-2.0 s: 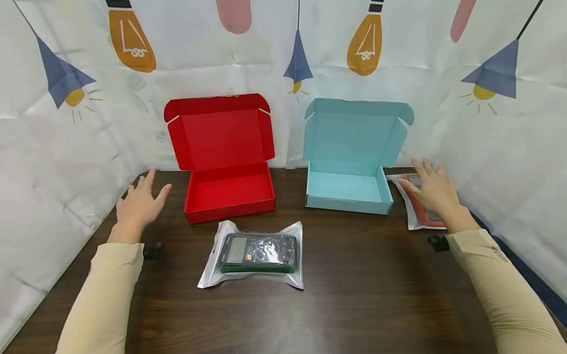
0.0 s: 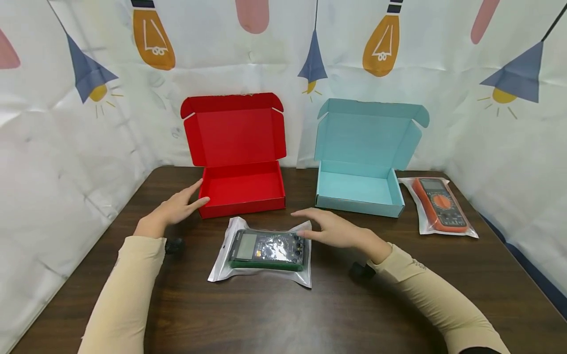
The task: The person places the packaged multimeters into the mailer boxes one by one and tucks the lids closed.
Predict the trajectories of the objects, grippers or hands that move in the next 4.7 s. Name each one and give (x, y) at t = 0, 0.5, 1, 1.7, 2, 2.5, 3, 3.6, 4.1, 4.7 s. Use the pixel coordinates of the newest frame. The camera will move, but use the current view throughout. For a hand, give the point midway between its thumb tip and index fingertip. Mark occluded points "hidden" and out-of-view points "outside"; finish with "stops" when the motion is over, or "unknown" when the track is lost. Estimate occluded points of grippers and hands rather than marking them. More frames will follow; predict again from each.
green multimeter in plastic bag: (266, 251) (266, 251) (266, 251) (264, 251) (265, 249) (269, 241) (272, 223) (269, 205) (261, 190) (250, 183)
right hand: (286, 225) (260, 247) (254, 262) (254, 258) (255, 258) (262, 248) (267, 229) (264, 210) (255, 195) (243, 188)

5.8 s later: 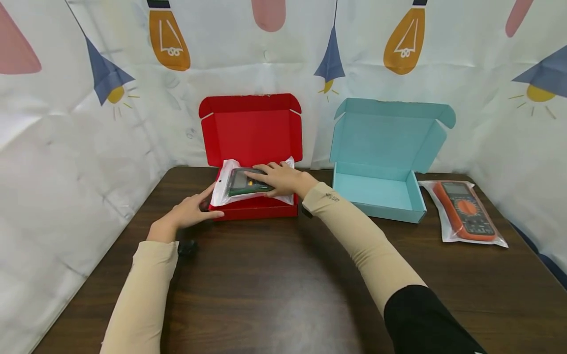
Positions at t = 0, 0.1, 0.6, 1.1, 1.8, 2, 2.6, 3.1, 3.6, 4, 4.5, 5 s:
green multimeter in plastic bag: (254, 183) (258, 184) (257, 192) stops
left hand: (209, 198) (208, 198) (208, 198) (208, 198) (207, 199) (208, 198) (207, 199) (208, 198) (207, 186) (206, 168) (196, 148) (197, 146)
right hand: (247, 187) (248, 189) (248, 197) (248, 198) (249, 199) (250, 199) (252, 199) (258, 190) (271, 181) (286, 163) (295, 154) (289, 151)

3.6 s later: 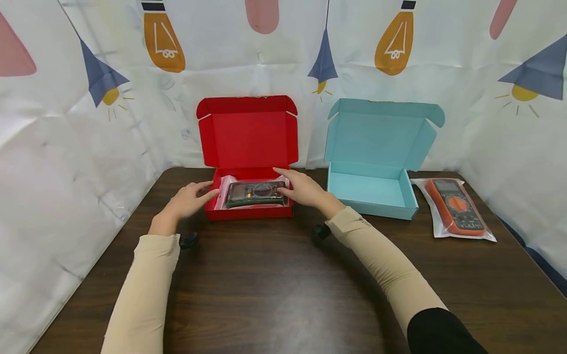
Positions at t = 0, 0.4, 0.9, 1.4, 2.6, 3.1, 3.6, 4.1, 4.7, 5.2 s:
left hand: (203, 187) (202, 168) (192, 149) (193, 147) (192, 151) (189, 156) (187, 160) (188, 164) (185, 168) (184, 172)
right hand: (267, 180) (282, 162) (290, 154) (284, 151) (282, 159) (278, 164) (279, 168) (278, 172) (280, 178) (280, 182)

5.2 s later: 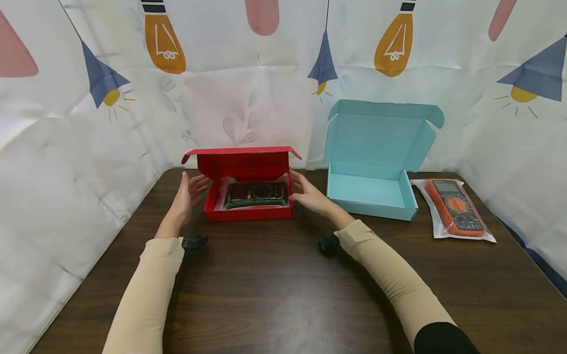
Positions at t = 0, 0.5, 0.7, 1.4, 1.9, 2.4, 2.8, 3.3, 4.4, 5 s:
red mailer box: (248, 178) (249, 179) (248, 179) (248, 179) (249, 179) (248, 180) (248, 182) (248, 185) (249, 189) (249, 190)
left hand: (185, 172) (185, 177) (184, 177) (177, 168) (181, 168) (187, 168) (189, 168) (193, 174) (198, 181) (200, 184)
right hand: (280, 182) (281, 186) (280, 186) (284, 179) (288, 175) (281, 164) (277, 170) (277, 174) (276, 185) (276, 188)

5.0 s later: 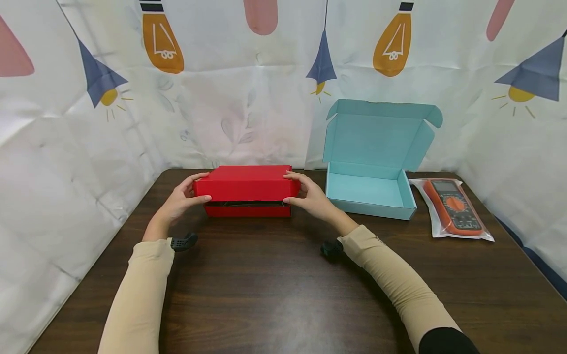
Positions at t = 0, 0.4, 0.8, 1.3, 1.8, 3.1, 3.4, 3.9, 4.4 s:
left hand: (198, 184) (200, 185) (203, 184) (203, 186) (203, 189) (208, 191) (209, 191) stops
right hand: (275, 188) (276, 188) (277, 188) (277, 190) (276, 193) (276, 197) stops

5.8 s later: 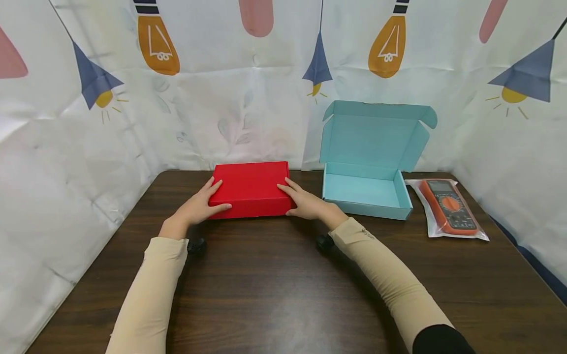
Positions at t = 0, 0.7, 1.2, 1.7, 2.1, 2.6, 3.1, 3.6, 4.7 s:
right hand: (273, 200) (268, 198) (262, 196) stops

